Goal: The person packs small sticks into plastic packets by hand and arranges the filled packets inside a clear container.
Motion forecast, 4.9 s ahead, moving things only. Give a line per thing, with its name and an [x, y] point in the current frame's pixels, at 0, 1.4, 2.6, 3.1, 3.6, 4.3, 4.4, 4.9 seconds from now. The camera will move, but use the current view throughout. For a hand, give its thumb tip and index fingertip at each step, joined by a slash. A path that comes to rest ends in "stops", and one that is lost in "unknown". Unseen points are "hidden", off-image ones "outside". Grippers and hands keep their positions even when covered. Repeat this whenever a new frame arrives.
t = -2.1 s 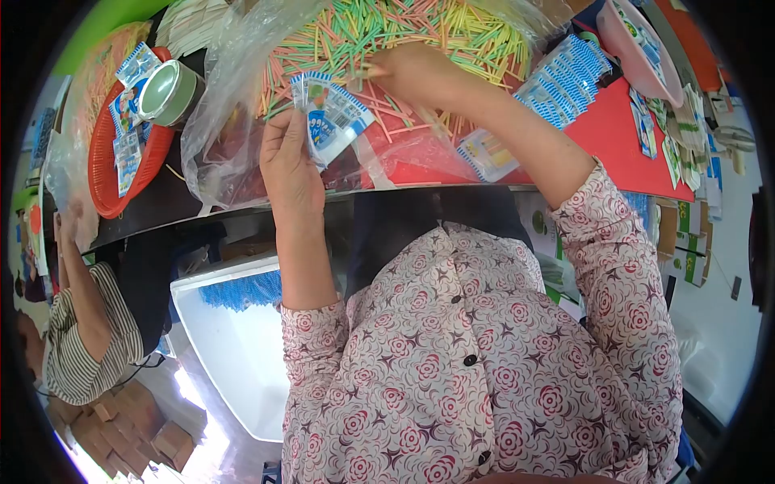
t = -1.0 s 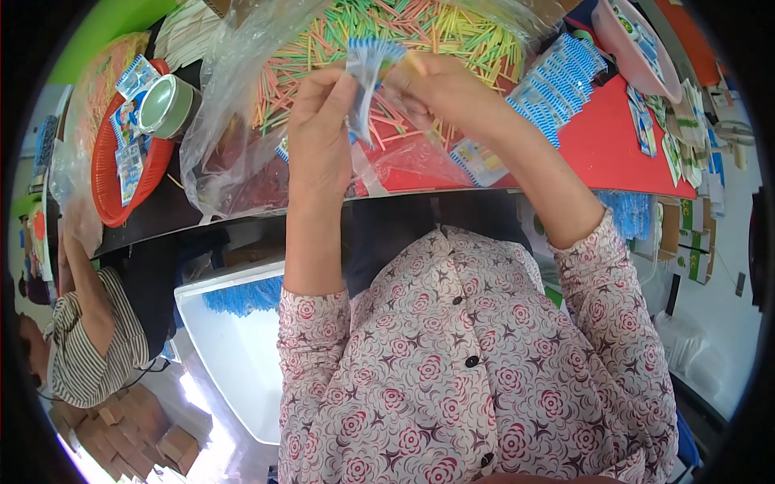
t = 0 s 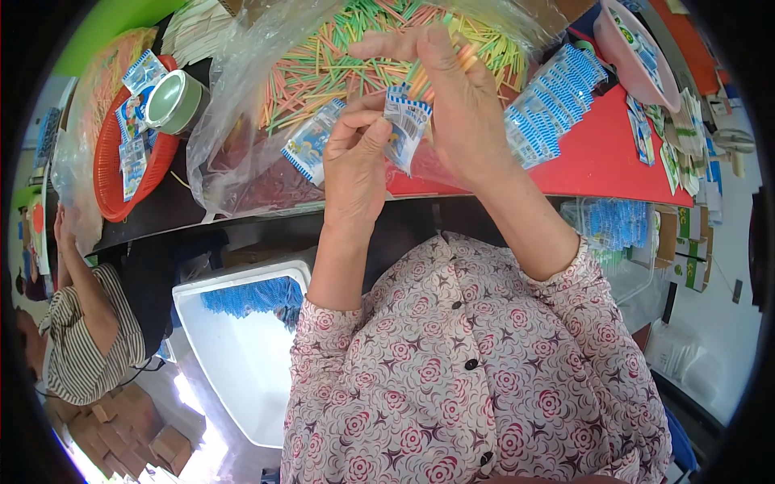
blue and white plastic packet: [404, 126] [387, 120] [507, 168] [490, 164] [490, 161] stops
bunch of colored sticks: [438, 67] [388, 128] hidden [494, 163] stops
blue and white plastic packet: [312, 143] [312, 143] [312, 143] [312, 143] [343, 129] [352, 144] [357, 143] [371, 144]
left hand: [384, 124]/[380, 117] [367, 107]/[375, 107] [484, 173]/[482, 155] [377, 139]/[368, 130] [332, 130]/[322, 128] [342, 141]/[324, 123] [345, 142]/[331, 122] [353, 137]/[354, 137]
right hand: [433, 25]/[391, 53] [391, 68]/[367, 51] [506, 151]/[497, 128] [508, 137]/[496, 115] [422, 141]/[406, 126] [365, 126]/[368, 123] [370, 127]/[366, 125] [375, 116]/[378, 117]

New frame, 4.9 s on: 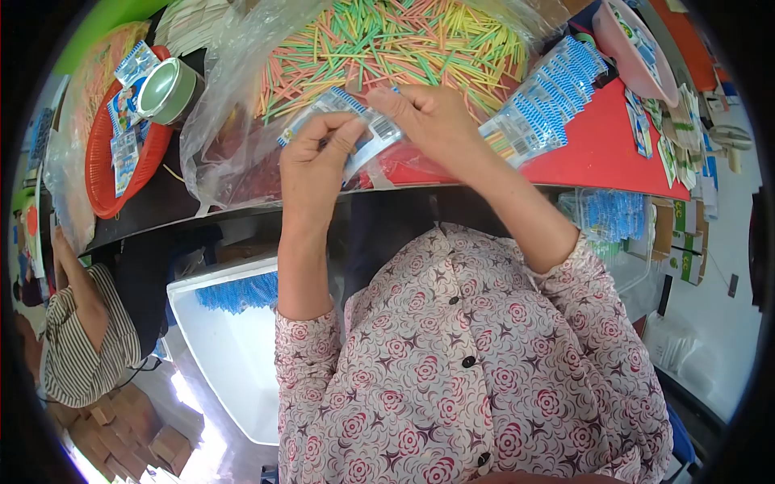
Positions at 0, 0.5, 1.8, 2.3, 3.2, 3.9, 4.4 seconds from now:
blue and white plastic packet: [369, 133] [364, 121] [367, 122] [367, 121] [425, 39] [357, 65] [355, 54]
bunch of colored sticks: hidden hidden [437, 55] [435, 44] [426, 100] [413, 27] [426, 47]
left hand: [354, 124]/[355, 123] [346, 116]/[344, 121] [347, 118]/[344, 122] [346, 119]/[343, 123] [392, 34]/[403, 35] [363, 55]/[370, 42] [351, 45]/[369, 43]
right hand: [378, 101]/[380, 103] [456, 47]/[443, 35] [434, 71]/[444, 52] [432, 47]/[445, 52] [403, 77]/[414, 85] [393, 30]/[388, 32] [411, 31]/[401, 49]

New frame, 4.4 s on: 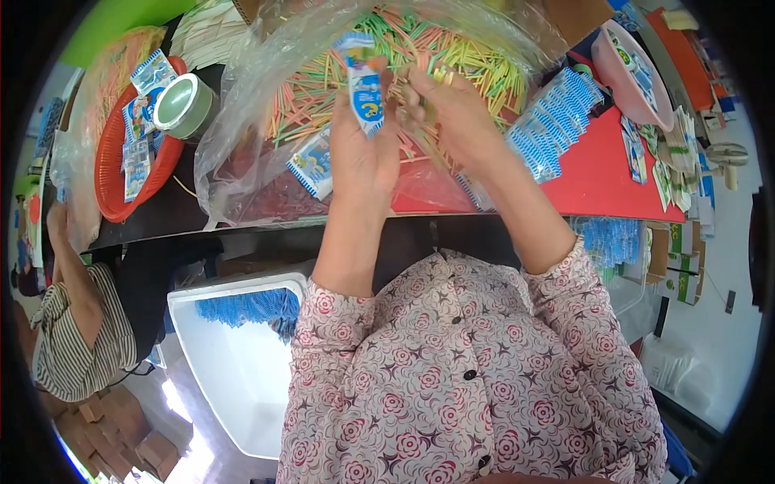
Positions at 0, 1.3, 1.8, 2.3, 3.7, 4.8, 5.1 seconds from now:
blue and white plastic packet: [363, 85] [409, 117] [432, 136] [429, 142] [493, 177] hidden hidden
bunch of colored sticks: [430, 85] [516, 69] [503, 91] [480, 101] hidden hidden hidden
stack of filled blue packets: [529, 155] [529, 155] [529, 155] [529, 155] [529, 155] [550, 170] [570, 169]
left hand: [361, 81]/[378, 79] [379, 114]/[379, 111] [402, 130]/[401, 124] [403, 131]/[402, 127] [481, 188]/[477, 165] [509, 185]/[527, 112] [522, 199]/[528, 142]
right hand: [418, 69]/[407, 85] [513, 39]/[480, 37] [534, 48]/[482, 72] [467, 78]/[440, 107] [499, 169]/[502, 141] [557, 169]/[554, 161] [549, 190]/[559, 155]

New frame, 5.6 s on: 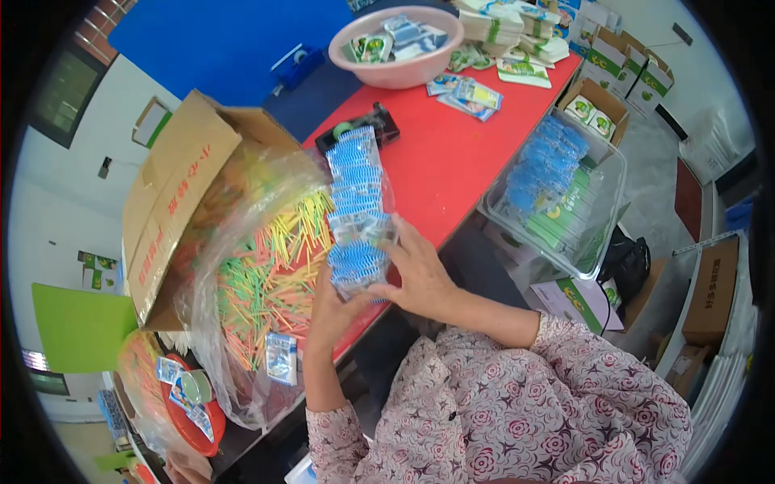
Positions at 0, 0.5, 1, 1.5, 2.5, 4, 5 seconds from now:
stack of filled blue packets: [358, 266] [355, 266] [355, 268] [355, 259] [370, 275] [548, 199] [545, 201]
left hand: [372, 291]/[348, 252] [373, 292]/[345, 255] [374, 293]/[338, 251] [371, 289]/[338, 242] [386, 297]/[353, 261] [518, 235]/[522, 221] [518, 234]/[521, 221]
right hand: [378, 289]/[384, 238] [375, 285]/[372, 232] [375, 290]/[369, 240] [377, 279]/[372, 228] [384, 295]/[362, 248] [539, 209]/[547, 201] [531, 219]/[547, 202]

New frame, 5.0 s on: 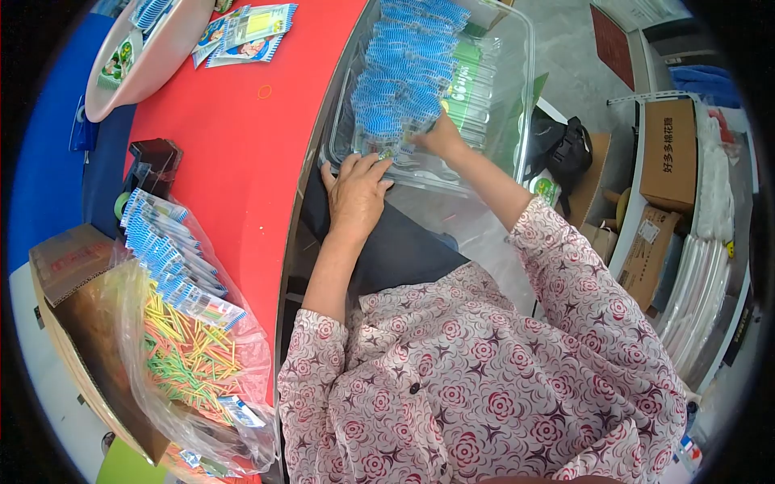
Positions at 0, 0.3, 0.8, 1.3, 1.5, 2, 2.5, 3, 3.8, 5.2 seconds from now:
stack of filled blue packets: [182, 276] [182, 276] [182, 276] [182, 276] [182, 276] [182, 276] [182, 276] [188, 280] [182, 316] [452, 136]
left hand: [388, 183]/[387, 163] [387, 184]/[386, 163] [384, 183]/[379, 159] [376, 185]/[368, 163] [376, 186]/[370, 165] [374, 212]/[365, 190] [192, 323]/[151, 323] [152, 318]/[155, 283] [151, 351]/[162, 297] [388, 149]/[390, 122]
right hand: [409, 135]/[424, 103] [399, 130]/[421, 106] [419, 146]/[435, 122] [375, 158]/[402, 162] [358, 152]/[390, 157] [349, 145]/[381, 139] [249, 235]/[245, 210] [201, 320]/[169, 258] [210, 341]/[170, 294] [450, 153]/[448, 130]

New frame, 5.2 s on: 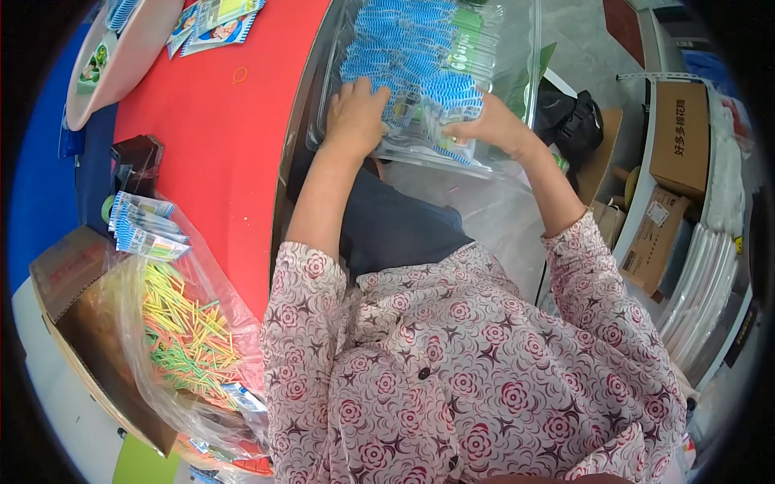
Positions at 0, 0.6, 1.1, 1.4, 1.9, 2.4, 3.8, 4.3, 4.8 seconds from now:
stack of filled blue packets: [451, 109] [428, 111] [419, 106] [416, 111] [397, 110] [399, 117] [375, 122] stops
stack of filled blue packets: [147, 226] [147, 226] [147, 226] [147, 226] [147, 226] [147, 226] [147, 226] [144, 233] [153, 249]
left hand: [381, 124]/[382, 95] [371, 117]/[364, 94] [365, 119]/[360, 110] [365, 113]/[363, 110] [357, 111]/[352, 101] [349, 106]/[345, 97] [262, 239]/[246, 219] [161, 250]/[132, 249] [166, 265]/[139, 253]
right hand: [449, 128]/[447, 102] [431, 128]/[420, 103] [412, 128]/[415, 101] [416, 135]/[426, 98] [394, 132]/[407, 99] [399, 138]/[411, 99] [315, 133]/[301, 97] [160, 249]/[150, 213] [161, 262]/[143, 227]

